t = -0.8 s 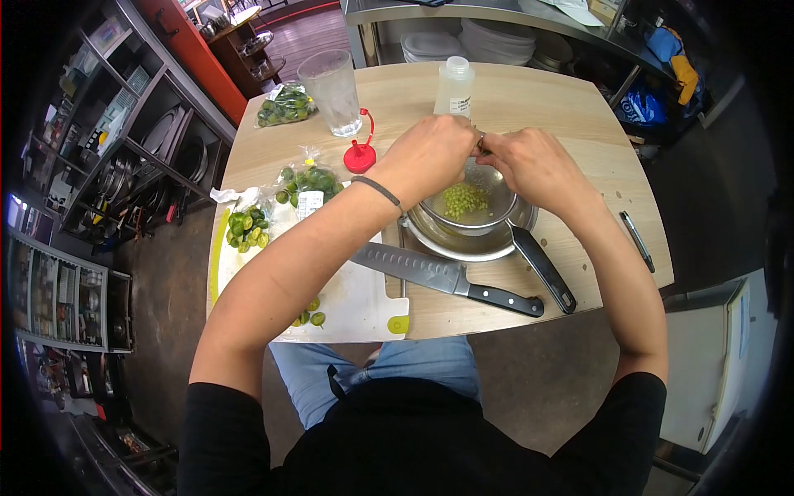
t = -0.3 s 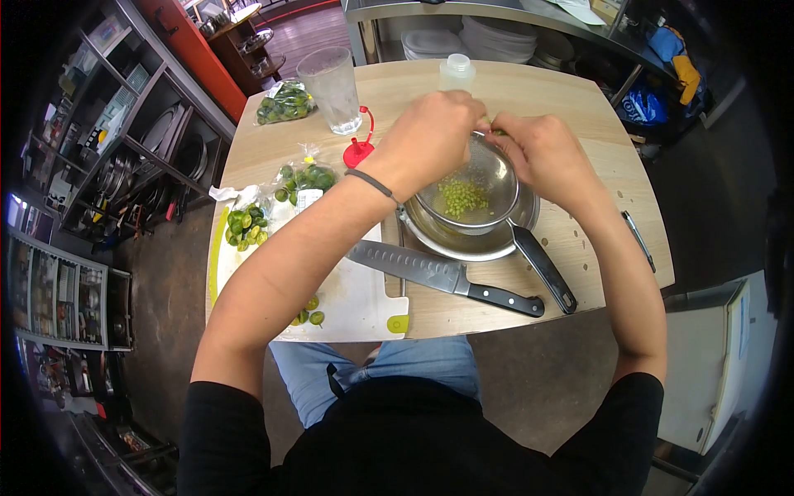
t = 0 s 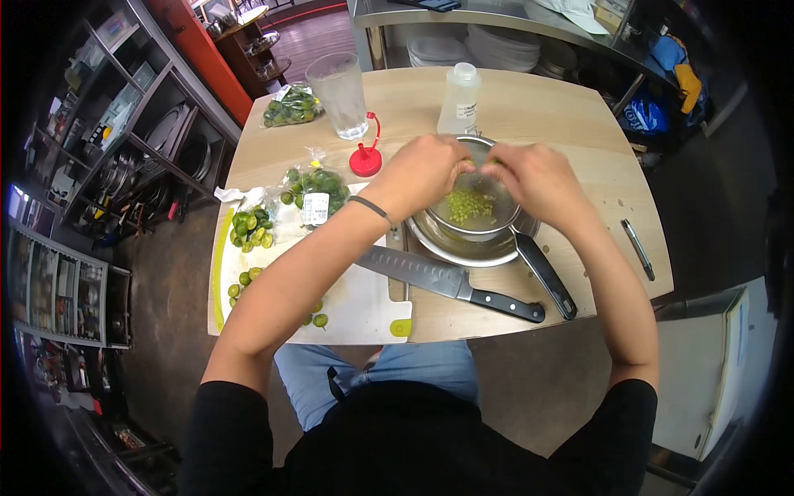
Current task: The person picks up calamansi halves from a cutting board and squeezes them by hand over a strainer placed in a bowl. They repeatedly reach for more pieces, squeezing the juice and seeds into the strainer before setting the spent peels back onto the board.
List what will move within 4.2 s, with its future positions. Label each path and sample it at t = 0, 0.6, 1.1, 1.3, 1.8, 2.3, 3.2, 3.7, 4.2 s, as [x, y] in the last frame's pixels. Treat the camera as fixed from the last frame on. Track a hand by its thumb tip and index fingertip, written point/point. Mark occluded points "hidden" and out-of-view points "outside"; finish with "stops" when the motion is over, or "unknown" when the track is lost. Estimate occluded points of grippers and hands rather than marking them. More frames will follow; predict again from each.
green calamansi half: [469, 162] [237, 212] [239, 224] [242, 230] [242, 230] hidden hidden hidden hidden
green calamansi half: [490, 161] [299, 212] hidden hidden hidden hidden hidden hidden hidden
green calamansi half: hidden [297, 261] [297, 261] [295, 261] [289, 243] [479, 176] [482, 161] [492, 172] [490, 179]
green calamansi half: [256, 273] [256, 273] [256, 273] [256, 273] [258, 270] [268, 228] [474, 151] [470, 168] [477, 170]
left hand: [464, 169]/[462, 162] [237, 213]/[236, 205] [231, 224]/[232, 220] [224, 228]/[224, 221] [255, 276]/[252, 266] [272, 233]/[276, 214] [473, 155]/[469, 143] [474, 174]/[472, 158] [467, 171]/[467, 166]
right hand: [488, 171]/[496, 166] [299, 221]/[301, 211] [291, 241]/[287, 230] [301, 265]/[301, 253] [298, 251]/[292, 238] [486, 185]/[480, 171] [491, 172]/[489, 166] [494, 174]/[496, 169] [494, 183]/[499, 176]

